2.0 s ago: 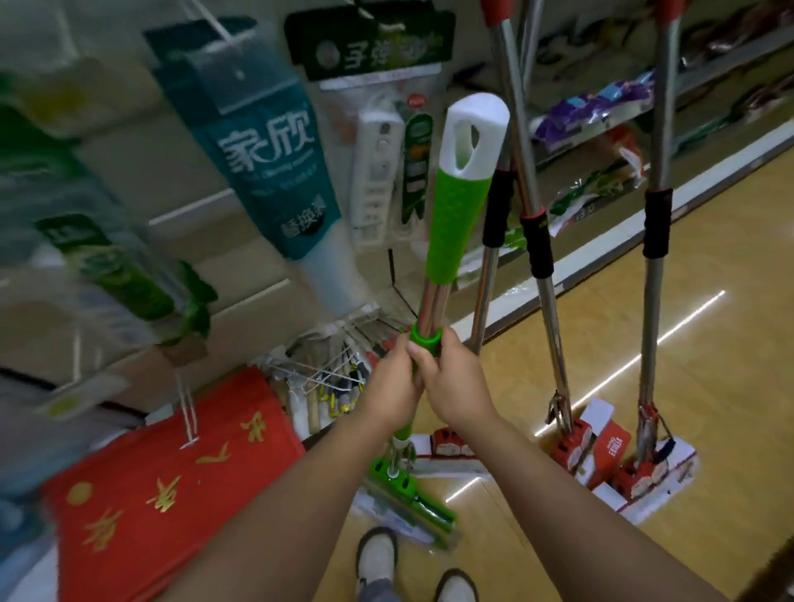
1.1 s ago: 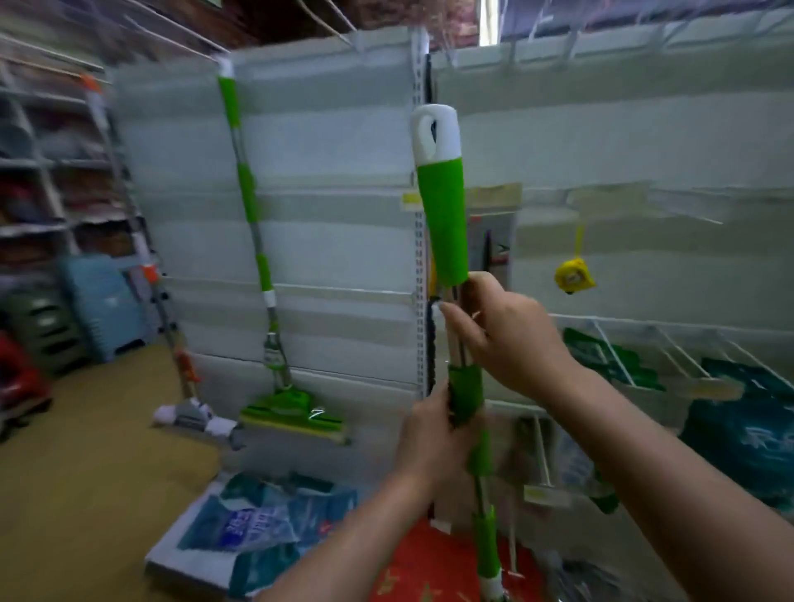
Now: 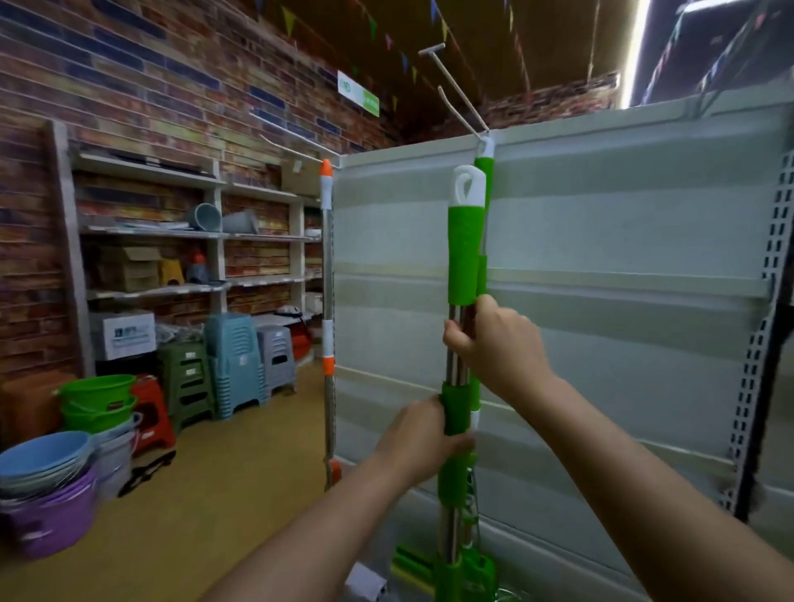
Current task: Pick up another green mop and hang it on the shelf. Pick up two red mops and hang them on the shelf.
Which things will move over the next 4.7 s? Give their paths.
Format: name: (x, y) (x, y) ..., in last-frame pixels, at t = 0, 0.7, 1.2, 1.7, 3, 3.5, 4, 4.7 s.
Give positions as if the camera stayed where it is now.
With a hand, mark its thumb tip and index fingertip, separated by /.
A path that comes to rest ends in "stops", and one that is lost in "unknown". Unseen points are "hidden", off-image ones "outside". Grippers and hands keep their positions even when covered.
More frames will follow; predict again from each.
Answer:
green sponge mop: (454, 478) (408, 370) (406, 339) (418, 329) (451, 338) (453, 346) (459, 345) hidden
left hand: (474, 427)/(461, 412) (440, 312)/(425, 313) (445, 272)/(431, 277) (455, 265)/(445, 272) (479, 281)/(468, 283) (474, 308)/(466, 308) (602, 378)/(595, 377) unknown
right hand: (447, 316)/(477, 321) (422, 227)/(437, 234) (422, 187)/(433, 197) (430, 180)/(441, 192) (464, 213)/(475, 223) (468, 245)/(481, 245) (590, 334)/(610, 320) unknown

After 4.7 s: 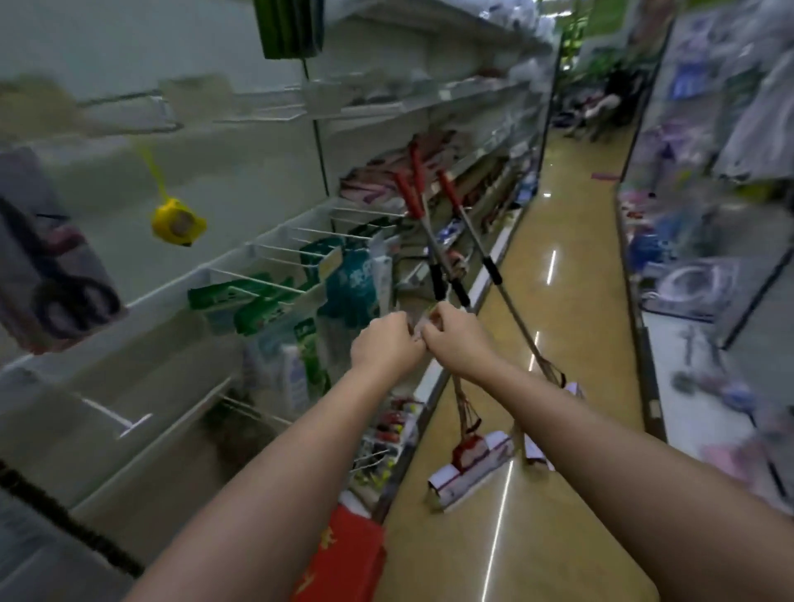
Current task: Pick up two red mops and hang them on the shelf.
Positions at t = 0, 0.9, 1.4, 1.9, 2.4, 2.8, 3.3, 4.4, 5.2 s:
red mop with black grip: (498, 279) (498, 279) (498, 279) (494, 283) (494, 291) (527, 285) (561, 271) (467, 388) hidden
red mop with black grip: (464, 300) (464, 300) (463, 296) (464, 301) (476, 287) (504, 282) (543, 268) (349, 536) hidden
left hand: (421, 328)/(410, 337) (482, 254)/(478, 260) (459, 264)/(457, 275) (454, 265)/(451, 273) (460, 244)/(463, 251) (492, 237)/(498, 243) (545, 199)/(545, 210) (258, 286)/(243, 368) unknown
right hand: (423, 318)/(429, 325) (493, 252)/(492, 256) (480, 253)/(481, 254) (466, 241)/(473, 228) (464, 246)/(467, 248) (500, 233)/(501, 238) (543, 203)/(545, 211) (294, 238)/(313, 259) unknown

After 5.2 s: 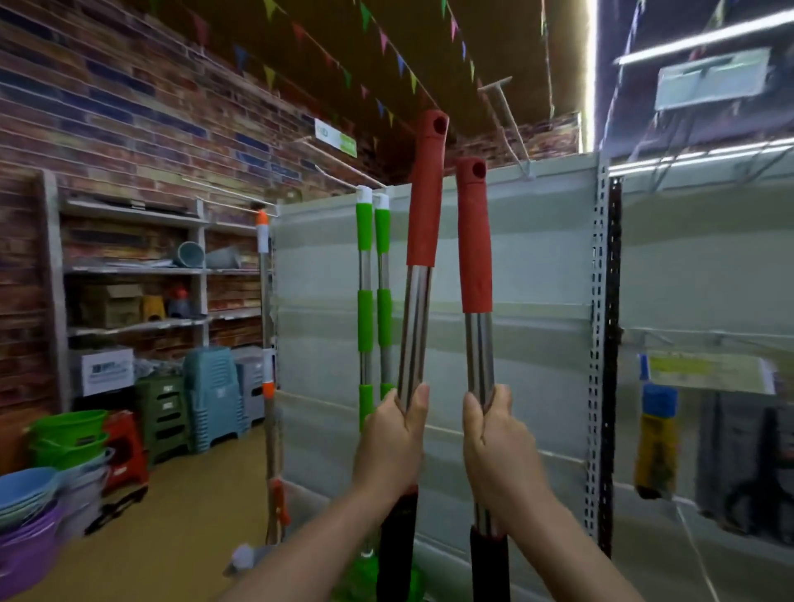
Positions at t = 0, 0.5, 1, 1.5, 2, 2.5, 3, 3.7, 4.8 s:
red mop with black grip: (490, 565) (461, 465) (478, 429) (471, 419) (486, 430) (497, 425) (494, 411) stops
red mop with black grip: (397, 552) (374, 465) (382, 452) (390, 454) (400, 458) (407, 459) (393, 476) (342, 531) (299, 594)
left hand: (427, 387)/(418, 418) (401, 347)/(397, 382) (401, 363)/(400, 403) (408, 378)/(403, 409) (421, 370)/(419, 400) (427, 375)/(427, 402) (418, 390)/(414, 417) (377, 421)/(377, 446) (355, 460)/(385, 499)
right hand: (465, 392)/(471, 402) (471, 325)/(481, 339) (485, 289)/(500, 305) (474, 284)/(492, 298) (492, 289)/(512, 304) (502, 293)/(523, 303) (511, 315)/(525, 317) (353, 324)/(357, 326) (359, 280)/(374, 283)

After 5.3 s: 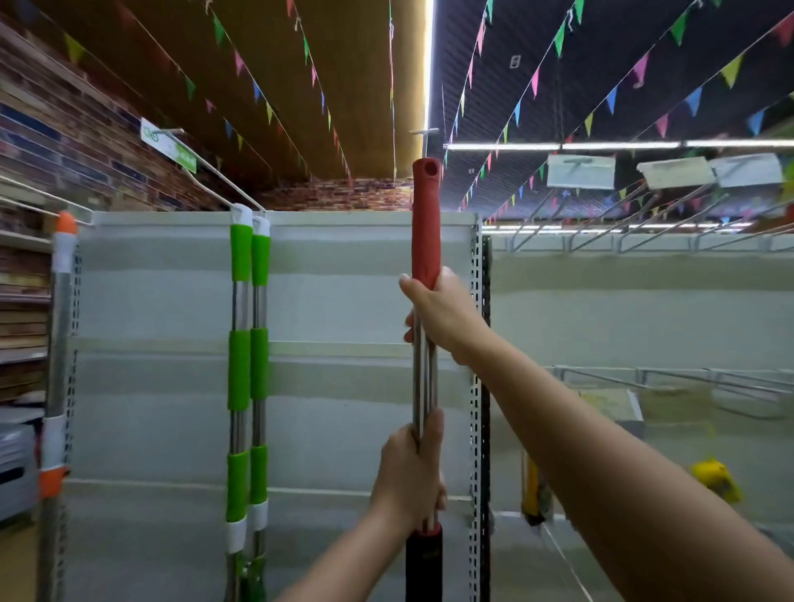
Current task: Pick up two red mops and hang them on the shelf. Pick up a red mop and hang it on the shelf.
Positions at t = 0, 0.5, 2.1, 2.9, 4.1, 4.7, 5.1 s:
red mop with black grip: (424, 565) (419, 486) (417, 452) (420, 470) hidden hidden hidden
left hand: (447, 402)/(434, 454) (436, 371)/(433, 413) (428, 362)/(434, 403) (444, 443)/(409, 423) outside outside outside
right hand: (400, 271)/(411, 279) (403, 261)/(416, 260) (407, 330)/(408, 325) (442, 372)/(436, 376) outside outside outside

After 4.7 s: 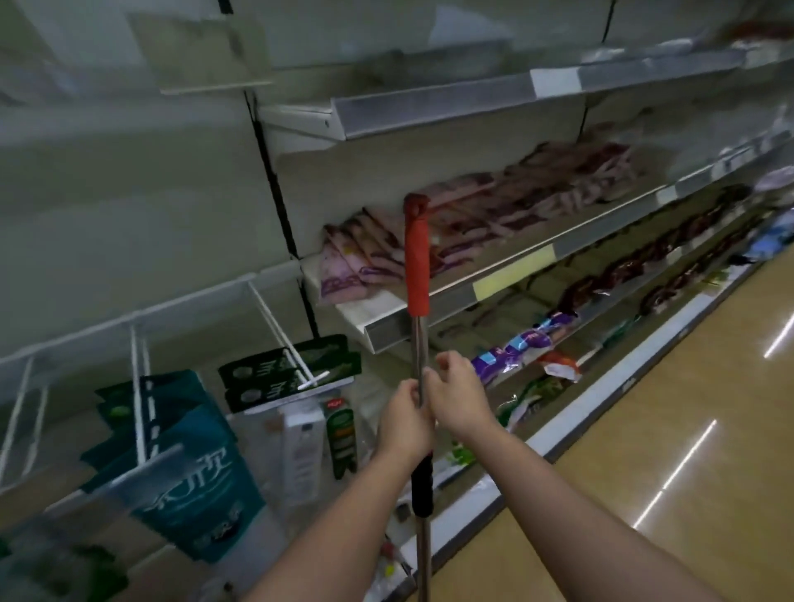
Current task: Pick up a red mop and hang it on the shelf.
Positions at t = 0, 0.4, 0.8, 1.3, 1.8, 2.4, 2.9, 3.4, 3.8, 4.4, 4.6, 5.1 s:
red mop with red-black ribbed grip: (422, 487) (427, 479) (401, 554) hidden hidden hidden hidden hidden hidden hidden hidden hidden
left hand: (435, 391)/(437, 388) (431, 381)/(432, 373) (393, 422)/(394, 409) outside unknown
right hand: (426, 363)/(433, 355) (416, 326)/(412, 340) (366, 339)/(364, 361) unknown

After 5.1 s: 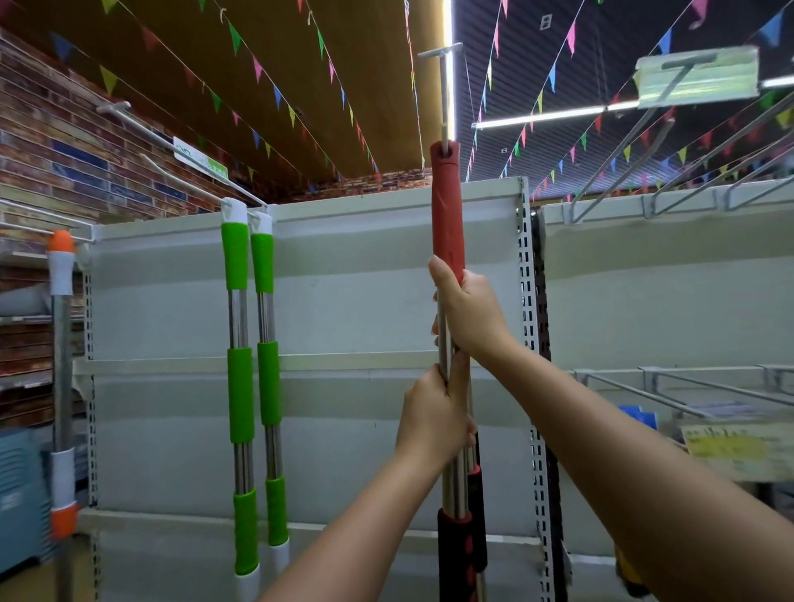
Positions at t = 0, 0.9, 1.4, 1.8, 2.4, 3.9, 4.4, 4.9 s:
red mop with black grip: (479, 521) (479, 521) (479, 521) (479, 521) (479, 521) (418, 497) (259, 491) (259, 491)
red mop with red-black ribbed grip: (455, 556) (473, 577) (463, 578) outside (445, 560) (436, 544) (392, 537) hidden
left hand: (473, 350)/(471, 383) (484, 387)/(472, 411) (385, 535)/(376, 550) (245, 591)/(232, 598) (363, 522)/(356, 531) (481, 424)/(485, 425) (312, 411)/(327, 418) (253, 422)/(239, 394)
right hand: (429, 256)/(433, 294) (431, 323)/(448, 341) (447, 426)/(460, 408) (378, 488)/(412, 442) (387, 497)/(408, 473) (472, 443)/(503, 392) (289, 397)/(298, 390) (275, 388)/(275, 392)

